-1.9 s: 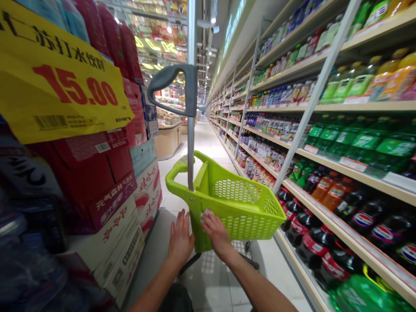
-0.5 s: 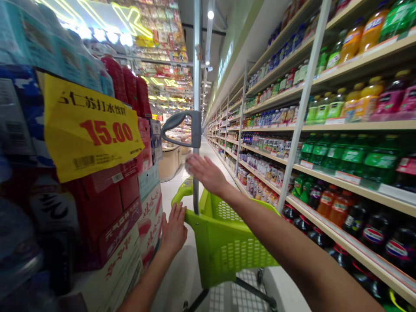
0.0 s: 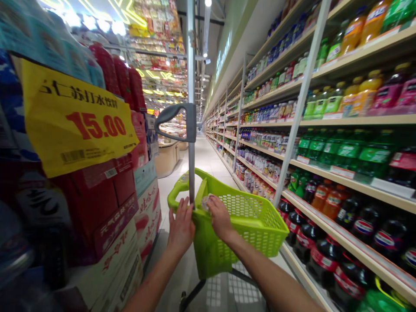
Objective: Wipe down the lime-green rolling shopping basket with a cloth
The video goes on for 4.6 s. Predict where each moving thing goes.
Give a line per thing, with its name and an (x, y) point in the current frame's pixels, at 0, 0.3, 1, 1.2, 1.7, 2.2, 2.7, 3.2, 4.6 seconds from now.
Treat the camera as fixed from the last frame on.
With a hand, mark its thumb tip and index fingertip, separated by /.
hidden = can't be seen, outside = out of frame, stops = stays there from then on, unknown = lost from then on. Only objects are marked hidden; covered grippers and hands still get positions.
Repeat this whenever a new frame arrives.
lime-green rolling shopping basket: (224, 224) (226, 224) (225, 218) (223, 216) (227, 220) (231, 212) (223, 221) (212, 231) (235, 235)
patterned beige cloth: (207, 203) (253, 220) (261, 221) (276, 223) (245, 222) (223, 209) (236, 219) (233, 213) (260, 210)
left hand: (188, 222)/(193, 205) (202, 231)/(208, 213) (213, 231)/(216, 214) (213, 232)/(216, 214) (198, 223)/(202, 208) (199, 213)/(202, 205) (216, 225)/(217, 212) (221, 224)/(215, 211) (243, 226)/(239, 208)
right hand: (210, 210)/(204, 203) (253, 227)/(244, 219) (269, 235)/(259, 224) (278, 237)/(268, 226) (253, 238)/(241, 225) (225, 226)/(219, 213) (240, 244)/(231, 229) (239, 226)/(231, 214) (267, 220)/(255, 210)

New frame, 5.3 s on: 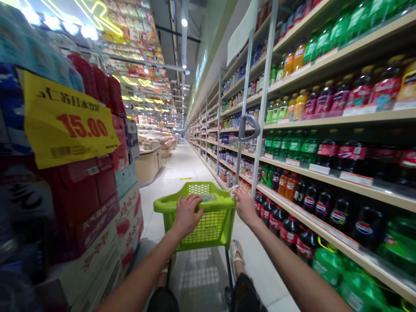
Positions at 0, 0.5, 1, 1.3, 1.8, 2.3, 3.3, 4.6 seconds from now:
lime-green rolling shopping basket: (198, 215) (201, 216) (202, 215) (207, 215) stops
patterned beige cloth: (234, 192) (217, 203) (223, 199) (193, 201) (195, 202) (198, 200) (224, 199) (207, 204)
left hand: (203, 208)/(206, 198) (214, 207)/(218, 196) (217, 206)/(223, 196) (192, 204)/(196, 194) (192, 205)/(196, 195) (192, 208)/(199, 197) (215, 206)/(222, 199) (208, 207)/(213, 198)
right hand: (236, 200)/(228, 191) (228, 197)/(227, 182) (228, 202)/(225, 191) (229, 203)/(225, 193) (229, 204)/(225, 195) (229, 206)/(225, 198) (231, 209)/(231, 195) (247, 201)/(248, 190)

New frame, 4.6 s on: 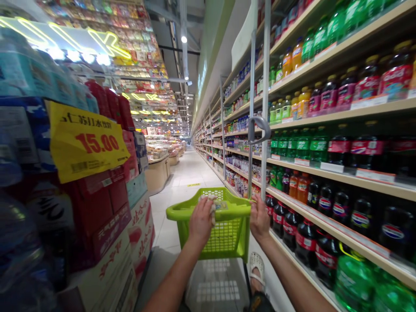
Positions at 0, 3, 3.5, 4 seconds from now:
lime-green rolling shopping basket: (214, 223) (235, 219) (232, 218) (223, 220)
patterned beige cloth: (213, 210) (223, 211) (221, 210) (234, 203)
left hand: (214, 213)/(219, 204) (220, 212)/(226, 205) (218, 213)/(226, 207) (232, 206)/(235, 199)

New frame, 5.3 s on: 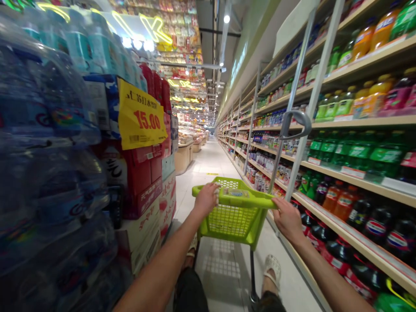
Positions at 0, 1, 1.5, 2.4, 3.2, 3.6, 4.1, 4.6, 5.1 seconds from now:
patterned beige cloth: (216, 191) (207, 187) (203, 192) (228, 195) (227, 201) (228, 205) (233, 211) (234, 206) (261, 215)
left hand: (221, 195)/(228, 189) (204, 189)/(210, 181) (201, 194)/(205, 187) (228, 198)/(231, 194) (230, 205)/(234, 199) (235, 209)/(239, 204) (237, 214)/(243, 206) (233, 211)/(235, 199) (259, 209)/(264, 205)
right hand: (275, 207)/(270, 199) (258, 205)/(253, 195) (264, 205)/(260, 196) (263, 203)/(260, 194) (265, 208)/(257, 205) (279, 214)/(272, 213) (294, 212)/(286, 213) (300, 208)/(293, 211) (257, 219)/(261, 205)

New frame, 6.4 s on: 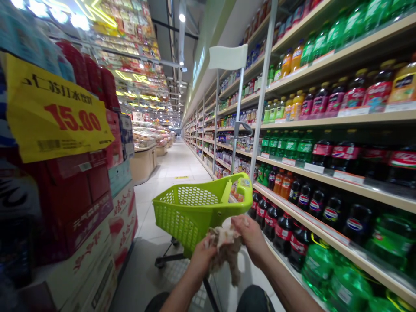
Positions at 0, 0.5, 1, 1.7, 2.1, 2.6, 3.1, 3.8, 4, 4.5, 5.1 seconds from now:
lime-green rolling shopping basket: (198, 212) (198, 212) (198, 212) (200, 215) (204, 212) (207, 207) (207, 207) (205, 203) stops
patterned beige cloth: (226, 246) (217, 254) (220, 229) (237, 203) (225, 227) (223, 223) (212, 240) (250, 189) (232, 218) (236, 217) (246, 195)
left hand: (224, 250)/(223, 242) (206, 236)/(203, 234) (228, 257)/(226, 232) (198, 222)/(200, 203) (206, 221)/(209, 202) (222, 229)/(221, 229) (217, 231)/(218, 233) (203, 214)/(202, 200) (199, 217)/(201, 202) (198, 218)/(201, 203) (198, 220)/(201, 204)
right hand: (232, 221)/(234, 230) (226, 240)/(228, 243) (224, 233)/(222, 225) (243, 205)/(235, 197) (228, 230)/(220, 223) (226, 225)/(224, 212) (220, 255)/(208, 242) (252, 198)/(246, 188) (240, 218)/(231, 214) (244, 219)/(234, 214) (250, 207)/(241, 199)

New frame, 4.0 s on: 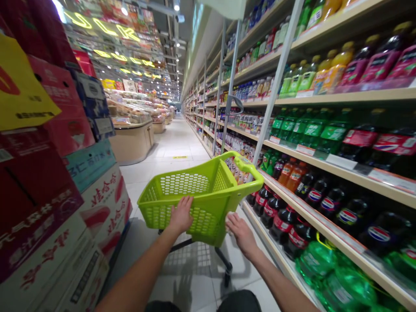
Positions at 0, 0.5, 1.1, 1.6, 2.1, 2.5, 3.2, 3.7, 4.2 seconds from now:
lime-green rolling shopping basket: (195, 201) (194, 203) (194, 204) (194, 204) (193, 204) (194, 205) (195, 207) (198, 208) (201, 207)
patterned beige cloth: (229, 221) (234, 220) (249, 196) (245, 196) (262, 187) (242, 198) (223, 222) (220, 225) (214, 218)
left hand: (188, 217)/(193, 198) (187, 219)/(192, 199) (187, 222)/(192, 201) (186, 224)/(193, 201) (187, 224)/(193, 202) (187, 225)/(194, 203) (189, 228)/(195, 204) (192, 230)/(198, 206) (176, 231)/(181, 208)
right hand: (239, 222)/(228, 216) (243, 223)/(232, 216) (252, 211)/(242, 201) (250, 209)/(239, 200) (262, 200)/(255, 188) (243, 211)/(233, 203) (226, 224)/(217, 221) (223, 228)/(214, 225) (217, 227)/(208, 224)

